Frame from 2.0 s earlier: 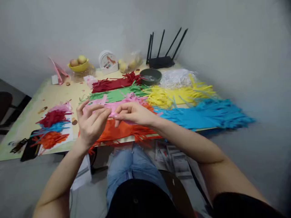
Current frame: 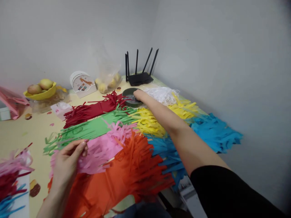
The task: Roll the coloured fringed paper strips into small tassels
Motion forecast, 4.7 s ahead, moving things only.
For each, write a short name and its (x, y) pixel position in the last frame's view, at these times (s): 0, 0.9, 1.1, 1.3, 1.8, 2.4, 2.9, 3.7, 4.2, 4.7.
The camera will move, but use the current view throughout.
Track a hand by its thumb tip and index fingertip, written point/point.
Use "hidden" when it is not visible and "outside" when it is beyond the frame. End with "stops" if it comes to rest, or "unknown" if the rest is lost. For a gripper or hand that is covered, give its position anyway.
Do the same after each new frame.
pink fringed paper strip: (96, 153) outside outside hidden outside hidden outside outside stops
left hand: (86, 143)/(86, 144) (91, 186)/(91, 184) (88, 204)/(92, 196) outside/(86, 210) outside/(78, 217) outside outside (103, 162)/(103, 159) (101, 161)/(101, 160) (102, 162)/(101, 160)
right hand: (131, 99)/(132, 95) (89, 195)/(93, 183) outside/(89, 199) outside/(86, 213) outside outside (90, 157)/(89, 152) (114, 155)/(112, 155) stops

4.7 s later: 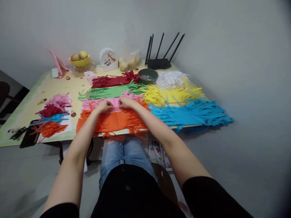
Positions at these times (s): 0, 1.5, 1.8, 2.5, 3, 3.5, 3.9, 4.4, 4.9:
pink fringed paper strip: (115, 103) (69, 92) (40, 81) (107, 92) (110, 96) (111, 96) (112, 94) (111, 95) (109, 96)
left hand: (114, 108)/(113, 109) (54, 87)/(55, 86) (19, 64)/(25, 64) (102, 94)/(100, 95) (95, 93)/(97, 94) (100, 95)/(97, 99) (102, 97)/(99, 98) (95, 98)/(97, 99) (101, 99)/(96, 96)
right hand: (121, 107)/(120, 107) (120, 95)/(121, 90) (118, 93)/(115, 93) (114, 89)/(120, 89) (125, 88)/(118, 88) (123, 91)/(120, 95) (120, 92)/(121, 93) (124, 92)/(121, 93) (119, 93)/(117, 89)

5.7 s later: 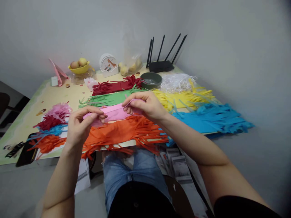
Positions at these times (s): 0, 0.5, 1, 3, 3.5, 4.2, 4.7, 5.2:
pink fringed paper strip: (113, 110) (114, 112) (112, 113) (109, 125) (109, 126) (110, 116) (112, 124) (114, 123)
left hand: (100, 113)/(102, 115) (104, 116)/(103, 116) (102, 117)/(102, 117) (114, 106)/(115, 113) (114, 112)/(116, 116) (107, 104)/(106, 106) (109, 112)/(109, 112) (112, 113)/(110, 113)
right hand: (125, 104)/(123, 108) (123, 109)/(123, 110) (124, 112)/(120, 113) (143, 77)/(143, 77) (150, 88)/(150, 86) (108, 104)/(109, 104) (108, 111)/(110, 110) (110, 110)/(110, 111)

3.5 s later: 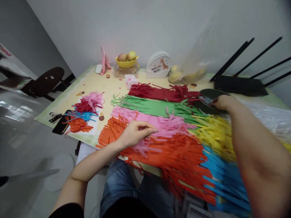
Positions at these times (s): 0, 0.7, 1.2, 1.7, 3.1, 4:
pink fringed paper strip: (145, 142) (144, 127) (144, 133) (145, 131) (114, 85) hidden
left hand: (160, 131)/(157, 134) (157, 119)/(152, 119) (157, 131)/(155, 130) (160, 134)/(156, 131) (141, 104)/(142, 102) (270, 153)/(263, 146)
right hand: (211, 108)/(214, 105) (159, 120)/(157, 117) (162, 134)/(158, 129) (159, 129)/(156, 129) (194, 138)/(187, 134) (290, 154)/(281, 151)

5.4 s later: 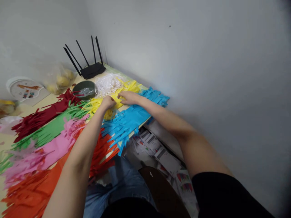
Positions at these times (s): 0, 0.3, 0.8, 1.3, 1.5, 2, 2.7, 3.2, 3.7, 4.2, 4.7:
yellow fringed paper strip: (116, 99) (117, 100) (104, 96) outside outside outside (10, 195) (11, 209) (25, 194) (15, 197) (21, 191)
left hand: (114, 105)/(115, 104) (113, 103)/(115, 102) (85, 95)/(86, 96) outside outside outside outside outside (1, 213)/(5, 213) outside (4, 211)/(1, 206)
right hand: (121, 102)/(118, 99) (119, 109)/(119, 108) (115, 98)/(114, 94) (97, 103)/(100, 104) (1, 194)/outside outside/(3, 184) (18, 189)/(16, 182) (26, 195)/(24, 197) (32, 189)/(38, 181) (26, 188)/(32, 189) (27, 189)/(30, 181)

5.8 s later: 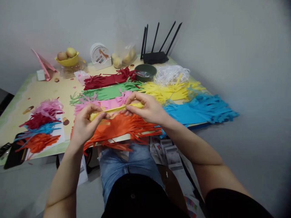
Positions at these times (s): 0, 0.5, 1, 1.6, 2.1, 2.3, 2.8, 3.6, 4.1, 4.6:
yellow fringed paper strip: (115, 110) (113, 111) (119, 111) (116, 107) (104, 99) (100, 97) (100, 101) (97, 112) (94, 120) (98, 119)
left hand: (106, 113)/(103, 113) (104, 116)/(105, 117) (110, 111)/(112, 112) (104, 99)/(106, 95) unknown
right hand: (125, 108)/(123, 107) (125, 111)/(120, 113) (122, 113)/(114, 111) (108, 96)/(106, 98) (121, 65)/(119, 67) (141, 61)/(143, 62) (136, 61)/(137, 62) (90, 99)/(94, 99) (91, 106)/(93, 107) (90, 112)/(93, 110)

